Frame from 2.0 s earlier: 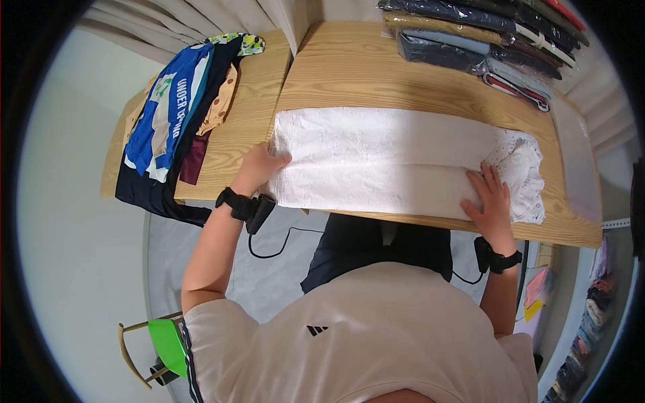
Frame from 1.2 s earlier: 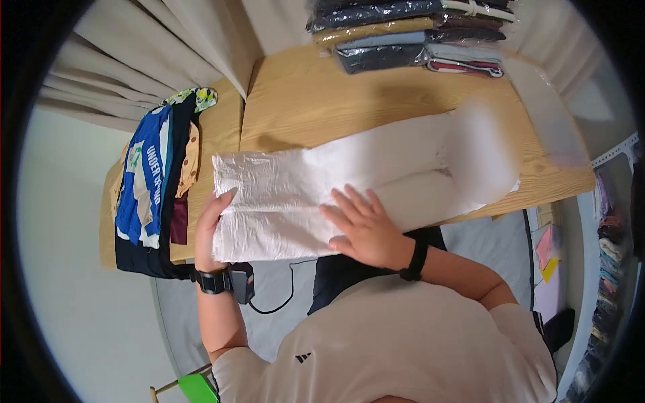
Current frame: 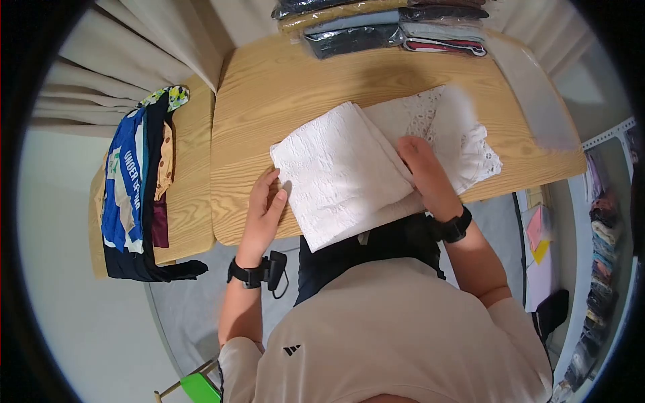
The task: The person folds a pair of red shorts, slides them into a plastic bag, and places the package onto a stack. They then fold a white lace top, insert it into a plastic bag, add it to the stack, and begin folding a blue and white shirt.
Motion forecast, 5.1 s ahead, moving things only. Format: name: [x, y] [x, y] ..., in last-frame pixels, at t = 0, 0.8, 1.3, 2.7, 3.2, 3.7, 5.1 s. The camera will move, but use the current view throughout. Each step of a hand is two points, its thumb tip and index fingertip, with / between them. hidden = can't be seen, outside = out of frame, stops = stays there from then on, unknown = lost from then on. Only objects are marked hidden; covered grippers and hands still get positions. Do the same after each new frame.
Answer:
white lace top: [373, 166] [373, 177] [377, 169] [441, 140] [438, 145] [428, 143] [426, 146]
left hand: [286, 194]/[280, 174] [301, 200]/[284, 168] [292, 201]/[283, 187] [453, 149]/[454, 118] [435, 95]/[432, 69] [439, 87]/[434, 85] [433, 101]/[431, 100]
right hand: [405, 142]/[399, 139] [380, 184]/[386, 176] [386, 206]/[378, 186] [433, 185]/[427, 177] [497, 174]/[495, 175] [490, 154]/[490, 154] [484, 161]/[484, 151]

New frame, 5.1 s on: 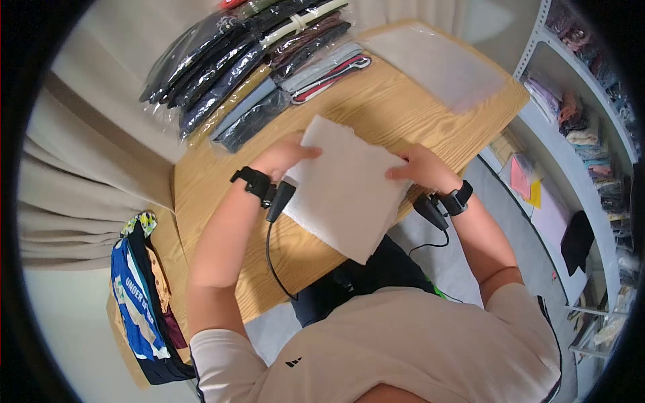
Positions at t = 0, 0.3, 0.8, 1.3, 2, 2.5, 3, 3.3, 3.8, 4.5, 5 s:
white lace top: [345, 186] [313, 145] [320, 215] [325, 194] [332, 173] [332, 173] [332, 173] [332, 173] [332, 173] [328, 178] [333, 215]
clear plastic bag: hidden hidden hidden hidden [434, 59] [434, 61] [364, 116] [246, 202] [241, 254] [233, 246] [233, 246]
left hand: [321, 152]/[324, 148] [261, 170]/[260, 152] [296, 237]/[295, 200] [324, 249]/[321, 205] unknown
right hand: [390, 178]/[391, 165] [378, 151]/[379, 144] [346, 220]/[329, 198] [363, 214]/[347, 193] [437, 99]/[444, 91] [451, 73]/[450, 76] [338, 72]/[327, 85] [204, 261]/[213, 267] [223, 317]/[228, 314] [364, 156]/[376, 151] [375, 229]/[363, 207]

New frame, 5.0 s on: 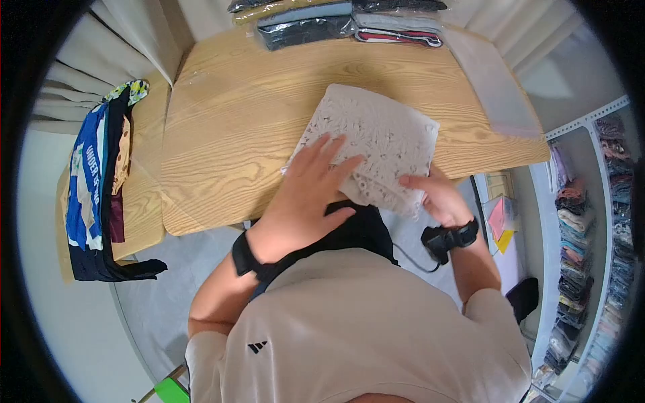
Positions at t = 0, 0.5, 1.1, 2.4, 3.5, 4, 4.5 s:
white lace top: [368, 146] [362, 151] [343, 167] [283, 158] [341, 137] [253, 193] [228, 180]
clear plastic bag: [232, 136] [232, 136] [232, 136] [232, 136] [213, 146] [221, 150] [207, 154]
left hand: [344, 205]/[357, 154] [357, 206]/[379, 176] [343, 213]/[358, 185] [267, 186]/[281, 156] [227, 208]/[213, 183] [203, 214]/[182, 174] [191, 225]/[164, 179]
right hand: [403, 180]/[394, 156] [411, 215]/[393, 181] [398, 184]/[383, 169] [323, 204]/[322, 162] [366, 176]/[366, 136] [279, 212]/[268, 184] [234, 190]/[231, 169]

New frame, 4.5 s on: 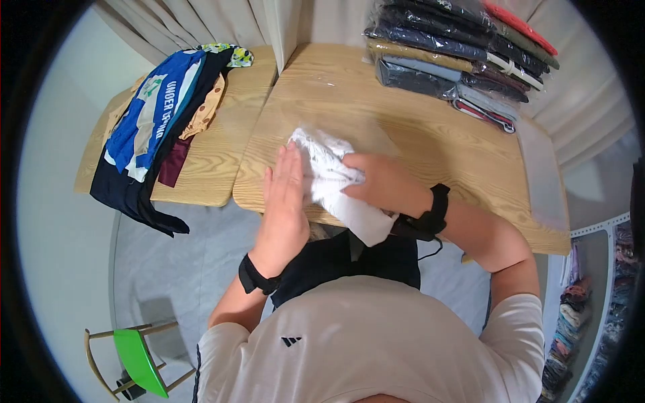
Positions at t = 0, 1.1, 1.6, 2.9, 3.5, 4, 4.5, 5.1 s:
white lace top: [333, 181] [340, 150] [332, 155] [325, 158] [329, 129] [318, 128] [319, 129] [322, 117]
left hand: [290, 205]/[297, 152] [307, 215]/[326, 162] [304, 227]/[302, 190] [307, 220]/[297, 184] [311, 226]/[300, 191] [313, 217]/[296, 188] [318, 218]/[304, 184] [311, 225]/[304, 194]
right hand: [348, 193]/[349, 174] [296, 185]/[290, 151] [332, 226]/[306, 193] [351, 150]/[343, 152] [330, 164]/[327, 165] [333, 122]/[328, 107] [335, 94]/[354, 90] [349, 147]/[326, 120]

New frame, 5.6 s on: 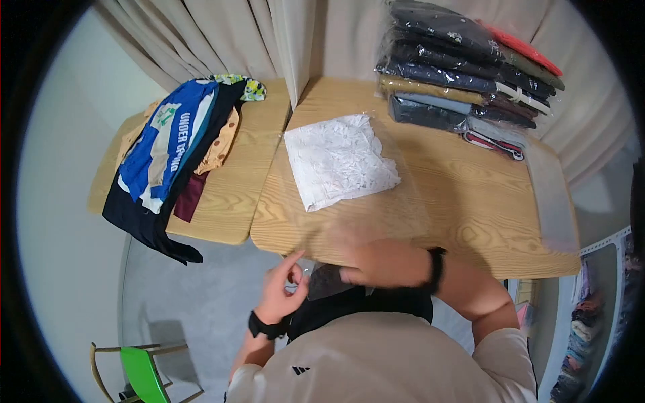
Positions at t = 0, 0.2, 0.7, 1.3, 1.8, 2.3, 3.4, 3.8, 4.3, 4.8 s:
clear plastic bag: [350, 193] [347, 198] [360, 210] [384, 230] [384, 210] [389, 213] [384, 202] [382, 199] [384, 200] [379, 204]
left hand: [300, 275]/[294, 246] [270, 253]/[262, 233] [299, 238]/[290, 210] [310, 260]/[325, 244] [307, 250]/[311, 245] [312, 216]/[315, 239] [363, 228]/[369, 196] [362, 237]/[364, 200] [361, 238]/[364, 201] [343, 236]/[347, 201]
right hand: [344, 273]/[330, 241] [410, 202]/[405, 201] [427, 221]/[428, 203] [442, 258]/[435, 238] [442, 258]/[434, 252] [449, 235]/[439, 250] [370, 233]/[367, 211] [373, 234]/[375, 205] [375, 233]/[376, 206] unknown

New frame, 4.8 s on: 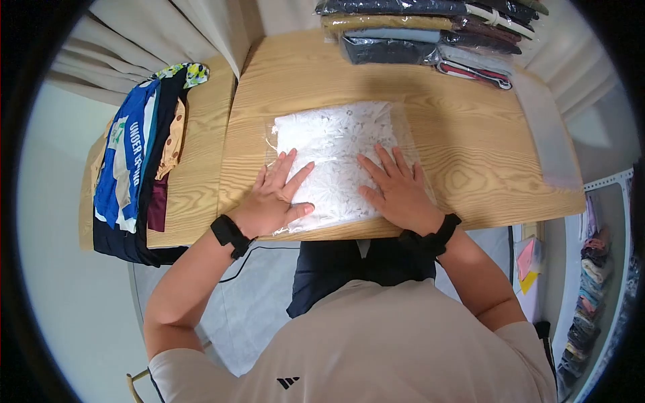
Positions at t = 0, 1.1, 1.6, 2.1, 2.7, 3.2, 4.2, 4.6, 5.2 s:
white lace top: [338, 163] [338, 163] [338, 163] [338, 163] [338, 163] [338, 163] [341, 158] [362, 165] [360, 169]
clear plastic bag: [344, 164] [343, 161] [344, 163] [350, 163] [345, 156] [347, 160] [350, 161] [376, 175] [366, 173]
left hand: [311, 209]/[308, 168] [318, 195]/[325, 135] [319, 193]/[325, 134] [321, 217]/[326, 177] [318, 215]/[319, 177] [299, 224]/[304, 186] [282, 225]/[280, 221] [219, 125]/[228, 146] [296, 150]/[295, 158]

